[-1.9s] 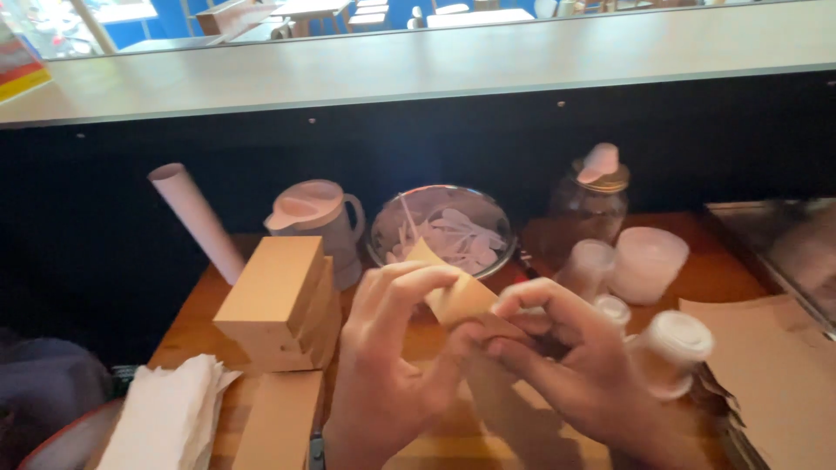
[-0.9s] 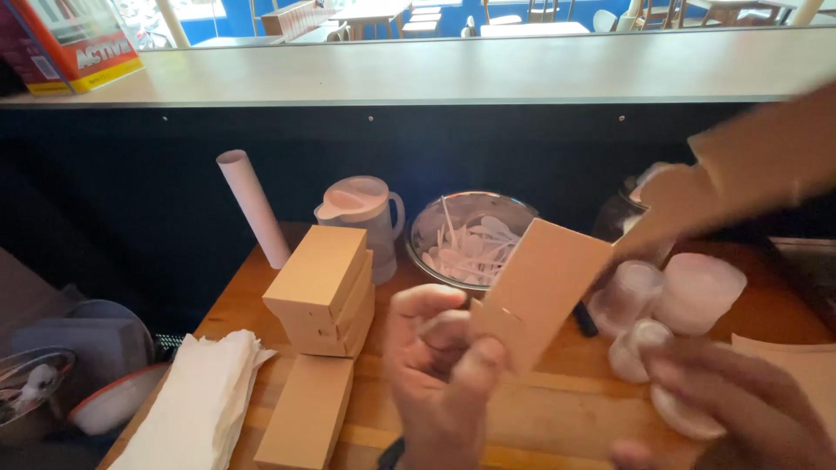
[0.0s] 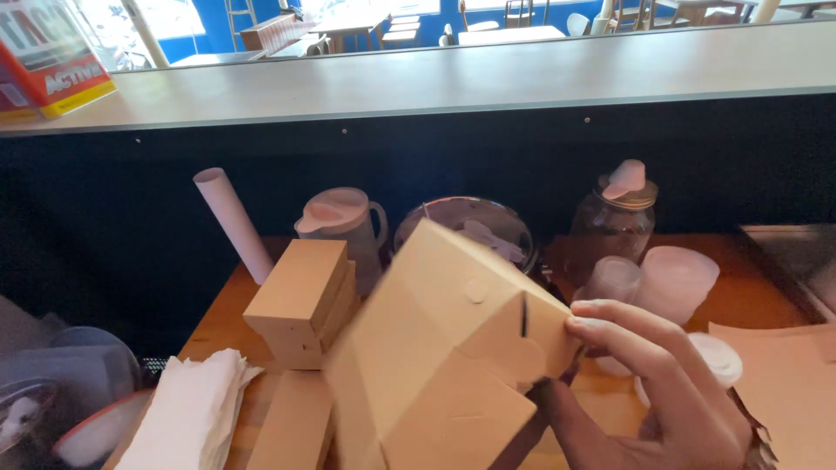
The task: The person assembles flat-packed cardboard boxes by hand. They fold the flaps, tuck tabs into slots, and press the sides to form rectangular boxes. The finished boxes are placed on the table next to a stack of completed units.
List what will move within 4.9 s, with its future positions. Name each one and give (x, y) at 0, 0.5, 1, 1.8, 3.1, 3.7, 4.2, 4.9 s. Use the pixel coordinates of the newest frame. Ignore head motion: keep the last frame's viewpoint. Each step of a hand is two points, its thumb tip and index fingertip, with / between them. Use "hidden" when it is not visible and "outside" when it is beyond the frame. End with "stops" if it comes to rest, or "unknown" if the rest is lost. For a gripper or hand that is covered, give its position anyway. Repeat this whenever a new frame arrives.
brown cardboard box blank: (438, 346) (435, 341) (435, 315) (452, 323) (435, 324) (439, 328) (446, 294) (476, 313)
right hand: (542, 362)/(576, 321) (551, 325)/(553, 319) (551, 324)/(552, 315) (556, 308)/(549, 297) (552, 319)/(549, 320) (555, 313)/(556, 313) (554, 307)/(557, 311) (536, 335)/(530, 332)

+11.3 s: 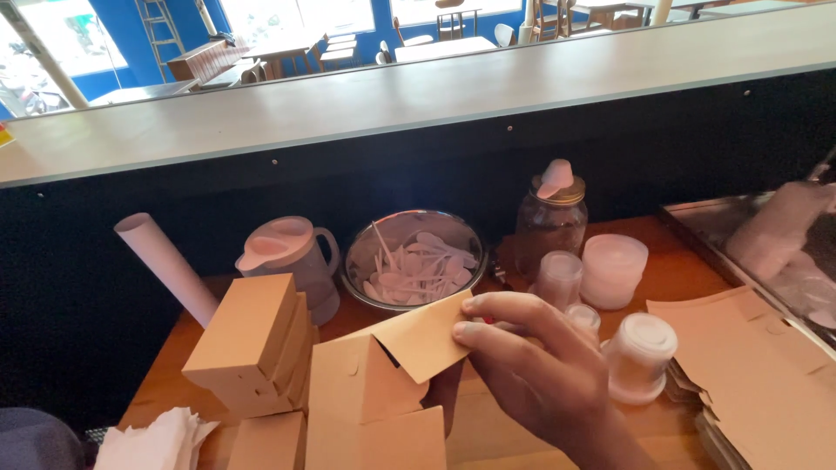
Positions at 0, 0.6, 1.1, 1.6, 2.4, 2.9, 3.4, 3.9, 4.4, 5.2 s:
brown cardboard box blank: (381, 381) (376, 389) (345, 314) (349, 325) (381, 332) (369, 316) (369, 329) (338, 338) (368, 293) (385, 315)
right hand: (465, 341)/(458, 333) (447, 368)/(450, 348) (458, 354)/(450, 325) (481, 336)/(471, 311) (430, 359)/(449, 279) (446, 345)/(447, 284) (421, 375)/(446, 288) (430, 375)/(445, 288) (445, 347)/(455, 296) (462, 362)/(432, 324)

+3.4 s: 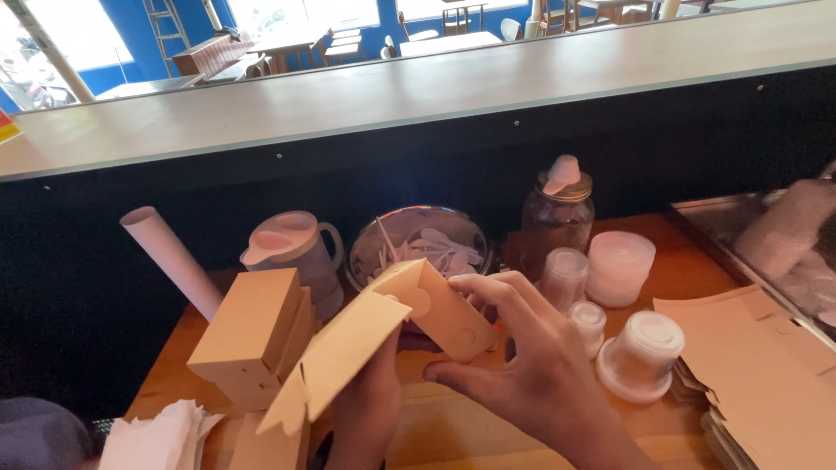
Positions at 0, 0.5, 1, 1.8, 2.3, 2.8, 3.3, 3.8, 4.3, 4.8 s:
brown cardboard box blank: (376, 324) (344, 333) (376, 288) (392, 311) (432, 302) (431, 302) (434, 296) (434, 292) (433, 284) (434, 285)
left hand: (394, 311)/(412, 324) (409, 379)/(383, 343) (436, 458)/(418, 401) (440, 324)/(428, 302) (450, 330)/(440, 298) (453, 340)/(441, 305) (459, 343)/(457, 303) (464, 338)/(465, 326) (454, 328)/(458, 312) (460, 329)/(463, 312)
right hand: (428, 371)/(454, 283) (437, 371)/(453, 283) (452, 343)/(464, 292) (471, 359)/(441, 319) (460, 389)/(472, 350) (478, 337)/(486, 333) (477, 331)/(496, 330) (479, 317)/(497, 316) stops

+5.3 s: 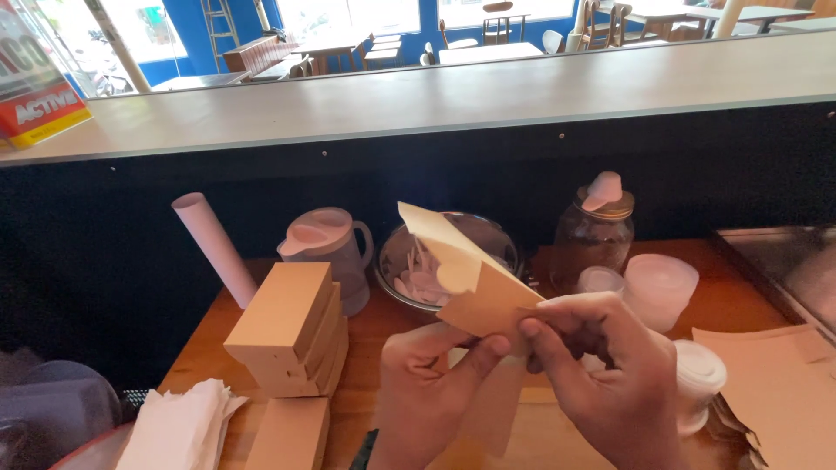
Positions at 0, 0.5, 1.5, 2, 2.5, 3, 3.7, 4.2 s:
brown cardboard box blank: (481, 292) (478, 282) (484, 290) (468, 268) (495, 275) (504, 278) (506, 279) (474, 267)
left hand: (508, 341)/(508, 333) (501, 340)/(506, 322) (506, 343)/(502, 321) (508, 335)/(524, 324) (510, 345)/(511, 339) (513, 344)/(514, 309) (517, 344)/(511, 330) (516, 342)/(519, 333)
right hand: (532, 326)/(545, 312) (533, 329)/(546, 328) (521, 341)/(581, 329) (547, 321)/(551, 278) (536, 323)/(574, 280) (534, 318)/(584, 279) (525, 329)/(578, 273) (529, 348)/(555, 269)

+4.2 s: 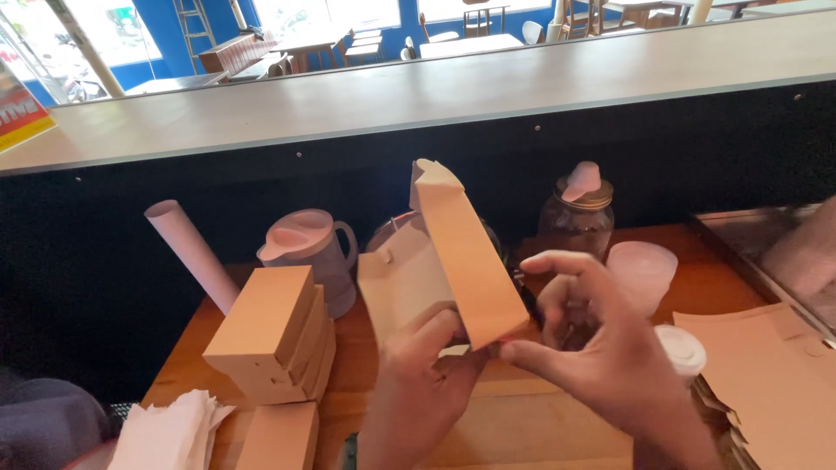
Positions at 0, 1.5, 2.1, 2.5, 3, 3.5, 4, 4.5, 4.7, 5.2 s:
brown cardboard box blank: (447, 268) (503, 294) (416, 280) (418, 294) (412, 296) (411, 297) (423, 296) (423, 296) (428, 300) (474, 281)
left hand: (492, 342)/(494, 333) (401, 292)/(471, 299) (455, 316)/(440, 269) (451, 315)/(438, 279) (455, 318)/(427, 278) (457, 318)/(418, 280) (462, 316)/(433, 285) (456, 314)/(438, 286) (459, 316)/(437, 283) (468, 352)/(479, 341)
right hand: (506, 346)/(529, 266) (482, 399)/(472, 398) (491, 331)/(478, 319) (503, 312)/(519, 320) (499, 313)/(517, 326) (492, 320)/(499, 318) (497, 313)/(507, 320) (498, 318)/(513, 323) (498, 320)/(513, 327) (496, 327)/(470, 299)

